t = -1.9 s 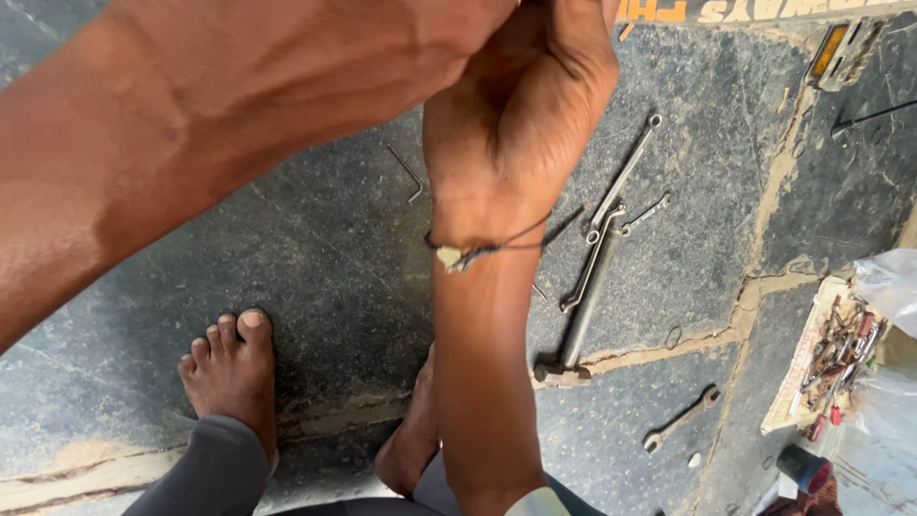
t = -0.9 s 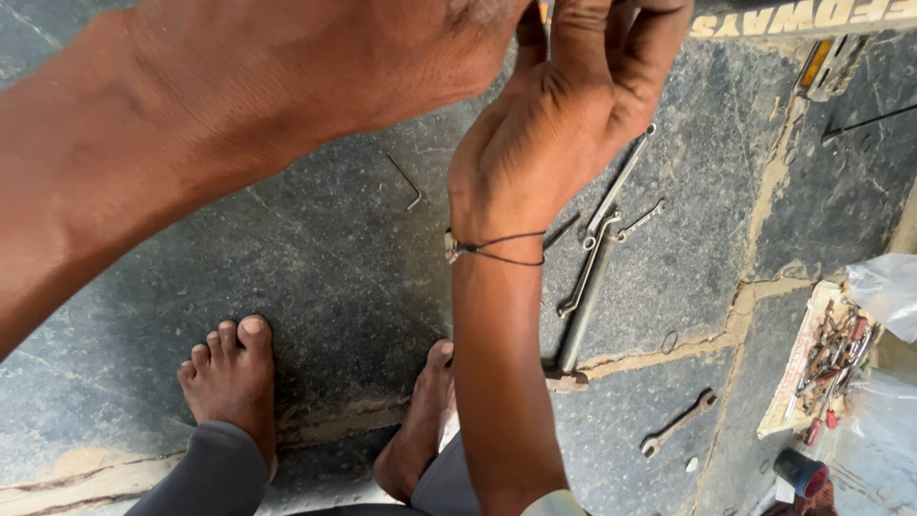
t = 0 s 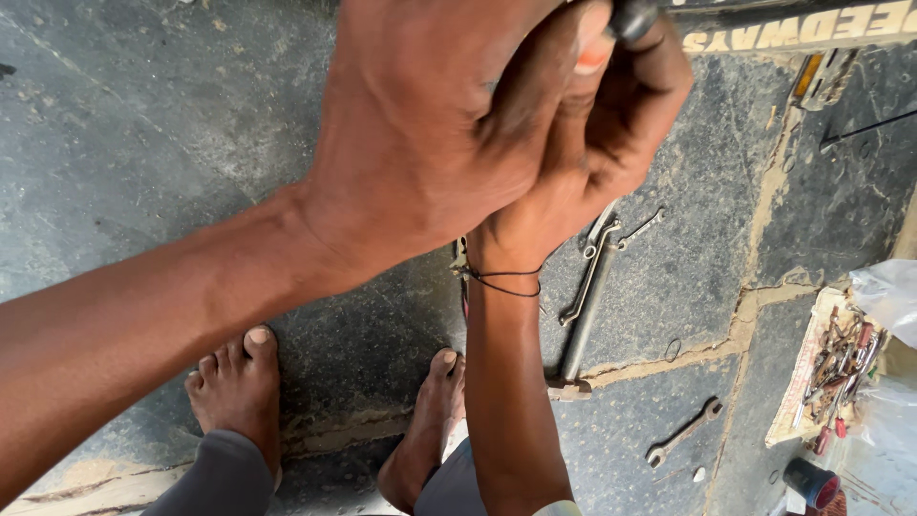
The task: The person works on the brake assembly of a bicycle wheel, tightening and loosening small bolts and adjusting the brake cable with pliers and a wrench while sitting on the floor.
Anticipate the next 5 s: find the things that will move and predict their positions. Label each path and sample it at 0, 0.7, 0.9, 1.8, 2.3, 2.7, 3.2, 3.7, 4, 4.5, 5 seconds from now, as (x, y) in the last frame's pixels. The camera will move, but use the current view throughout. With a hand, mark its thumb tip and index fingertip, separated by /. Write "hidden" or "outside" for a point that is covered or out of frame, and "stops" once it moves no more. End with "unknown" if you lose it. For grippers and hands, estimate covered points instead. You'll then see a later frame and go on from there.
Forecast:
black cylindrical brake actuator with lever arm: (632, 20) (590, 94) (565, 93) (424, 162) (477, 184) (527, 155) (534, 120) (545, 97) (552, 107) (560, 104) (582, 107)
left hand: (553, 46)/(577, 32) (560, 117)/(540, 72) (543, 130)/(537, 75) (428, 179)/(404, 151) (441, 210)/(442, 174) unknown
right hand: (588, 60)/(600, 40) (563, 118)/(584, 111) (532, 119)/(561, 102) (420, 183)/(433, 163) (474, 210)/(489, 193) (523, 170)/(514, 166) (530, 149)/(520, 134) (532, 139)/(528, 126) (540, 142)/(539, 130) (546, 134)/(547, 120) (576, 128)/(564, 127)

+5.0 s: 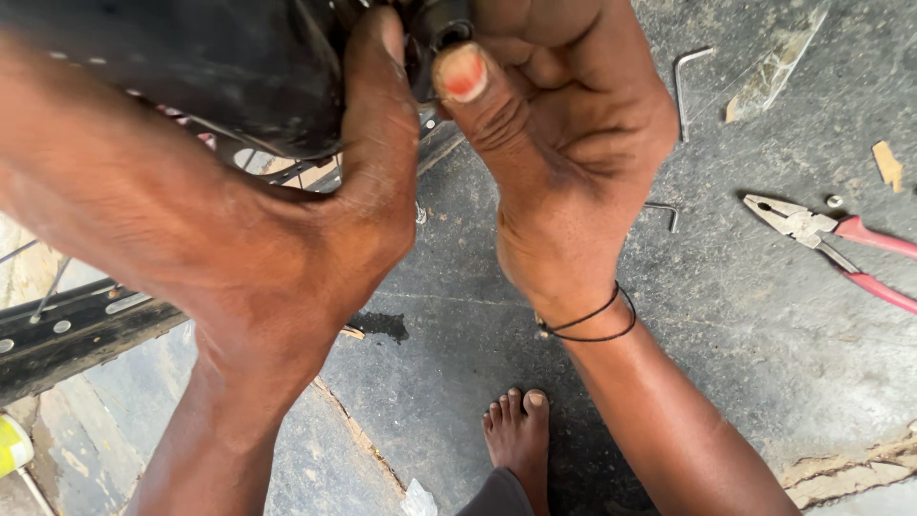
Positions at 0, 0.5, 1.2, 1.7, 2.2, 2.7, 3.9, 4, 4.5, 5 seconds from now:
black cylindrical brake actuator with lever arm: (444, 26) (451, 19) (408, 20) (346, 69) (393, 48) (407, 79) (433, 98) (432, 96) (401, 67) (423, 83)
left hand: (332, 132)/(189, 34) (329, 149)/outside (429, 81)/outside (350, 121)/(11, 26) (400, 145)/outside (413, 149)/outside (469, 138)/(358, 113) (463, 121)/(216, 77) (403, 119)/(19, 32) (419, 128)/(55, 64)
right hand: (464, 66)/(485, 67) (468, 66)/(497, 25) (434, 77)/(464, 65) (408, 129)/(406, 47) (429, 117)/(444, 34) (494, 132)/(445, 52) (446, 130)/(466, 68) (452, 124)/(473, 75) (462, 79)/(423, 56) (471, 37)/(475, 52)

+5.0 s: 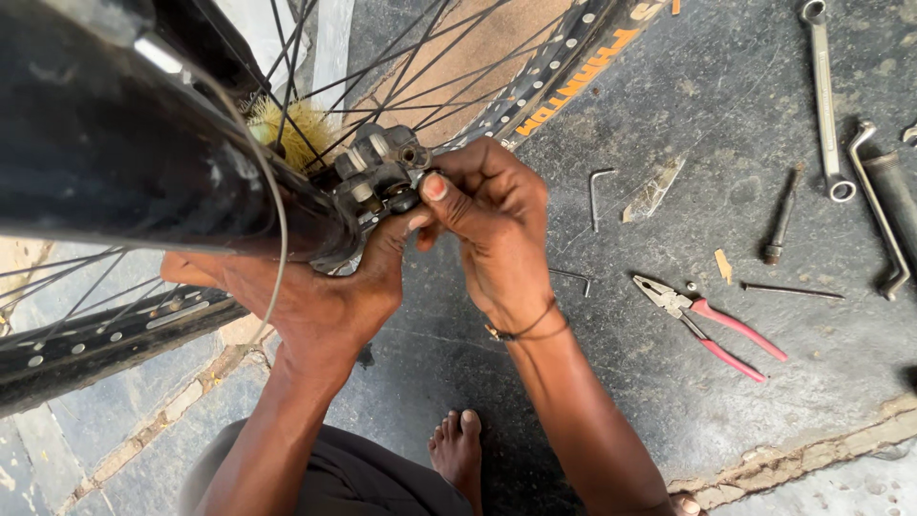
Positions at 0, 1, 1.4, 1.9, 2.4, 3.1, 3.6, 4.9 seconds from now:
black cylindrical brake actuator with lever arm: (403, 198) (402, 199) (396, 200) (398, 185) (390, 190) (386, 176) (382, 172) (390, 190)
left hand: (403, 215)/(233, 195) (405, 215)/(244, 184) (400, 216)/(224, 190) (391, 218)/(205, 187) (385, 213)/(187, 202) (373, 218)/(185, 211) (369, 225)/(178, 209) (382, 229)/(203, 219)
right hand: (431, 176)/(435, 181) (439, 180)/(437, 193) (437, 183)/(437, 189) (438, 172)/(431, 175) (433, 173)/(428, 187) (443, 185)/(421, 162) (456, 150)/(431, 189) (438, 194)/(411, 183)

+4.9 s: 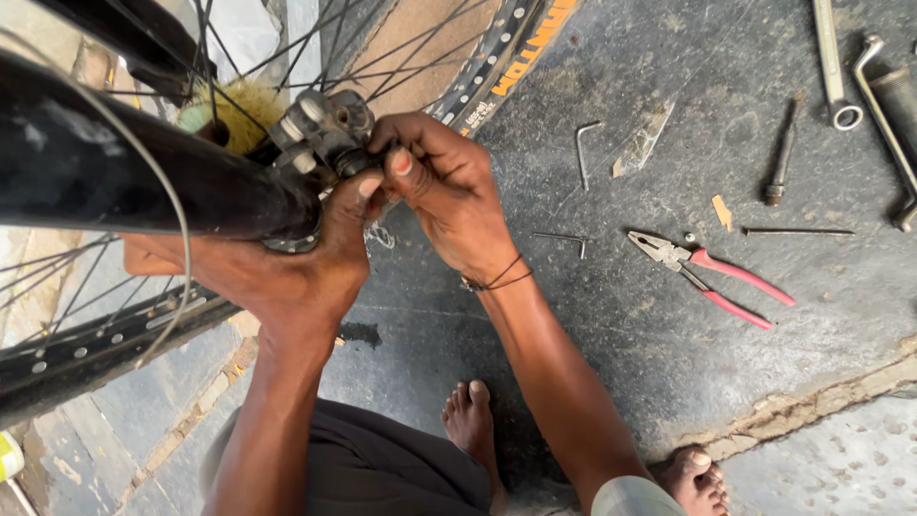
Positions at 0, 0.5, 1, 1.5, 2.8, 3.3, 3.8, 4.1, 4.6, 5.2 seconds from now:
black cylindrical brake actuator with lever arm: (354, 163) (361, 182) (361, 179) (364, 182) (357, 161) (363, 163) (372, 161) (372, 166) (374, 179) (378, 175)
left hand: (356, 207)/(165, 207) (370, 214)/(190, 201) (361, 210)/(189, 219) (367, 208)/(204, 202) (362, 202)/(157, 215) (367, 195)/(193, 193) (363, 205)/(193, 207) (367, 211)/(210, 207) (375, 225)/(211, 204) (387, 214)/(208, 202)
right hand: (399, 160)/(375, 154) (391, 172)/(376, 165) (388, 171)/(408, 161) (392, 174)/(390, 169) (394, 146)/(392, 125) (405, 146)/(402, 127) (407, 157)/(391, 142) (407, 160)/(386, 157) (402, 165)/(394, 154) (391, 165)/(415, 149)

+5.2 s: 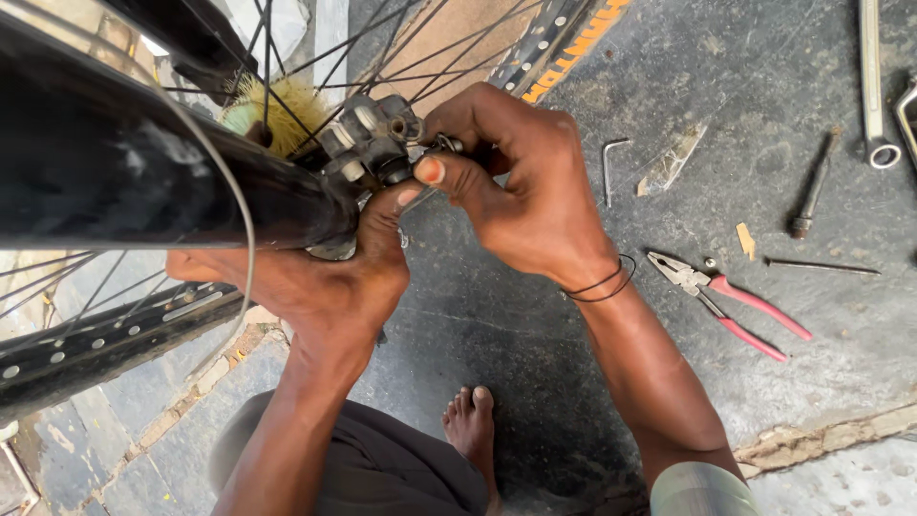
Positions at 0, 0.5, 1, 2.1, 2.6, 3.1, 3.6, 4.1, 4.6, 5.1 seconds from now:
black cylindrical brake actuator with lever arm: (397, 168) (377, 175) (373, 155) (351, 132) (353, 133) (365, 105) (362, 106) (357, 106) (353, 99) (347, 101)
left hand: (400, 207)/(214, 190) (376, 197)/(183, 200) (364, 200)/(167, 195) (349, 185)/(144, 202) (349, 189)/(138, 204) (385, 130)/(145, 141) (371, 139)/(171, 117) (390, 129)/(177, 126) (377, 119)/(170, 153) (380, 122)/(169, 150)
right hand: (413, 160)/(438, 143) (394, 160)/(402, 129) (404, 150)/(408, 139) (386, 116)/(386, 70) (377, 116)/(376, 80) (392, 86)/(397, 66) (385, 86)/(389, 66) (386, 86)/(389, 68) (374, 83)/(376, 34) (376, 75)/(374, 52)

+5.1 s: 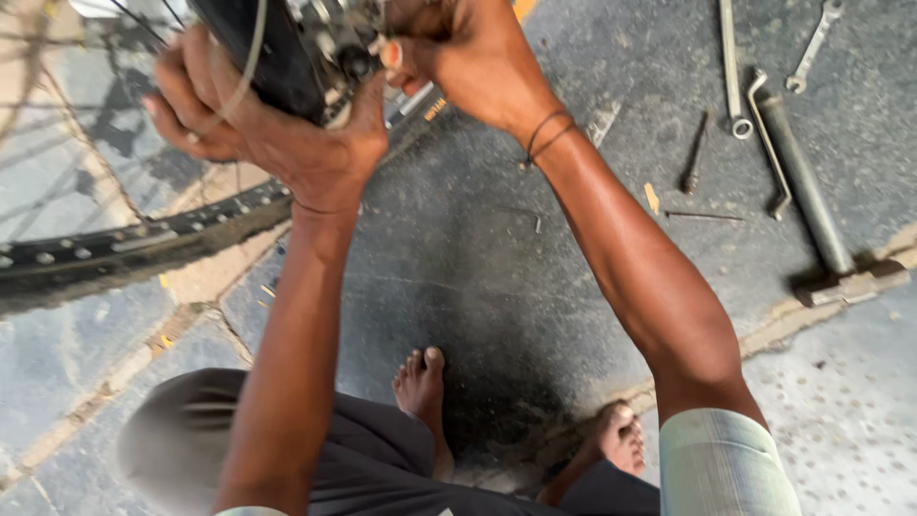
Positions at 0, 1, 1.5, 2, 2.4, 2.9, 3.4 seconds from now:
black cylindrical brake actuator with lever arm: (358, 60) (370, 51) (376, 46) (379, 48) (374, 54) (368, 47) (362, 51)
left hand: (384, 75)/(219, 51) (388, 72)/(235, 57) (362, 85)/outside (368, 91)/(222, 16) (370, 85)/(216, 35) (367, 87)/(214, 35) (366, 112)/(215, 69)

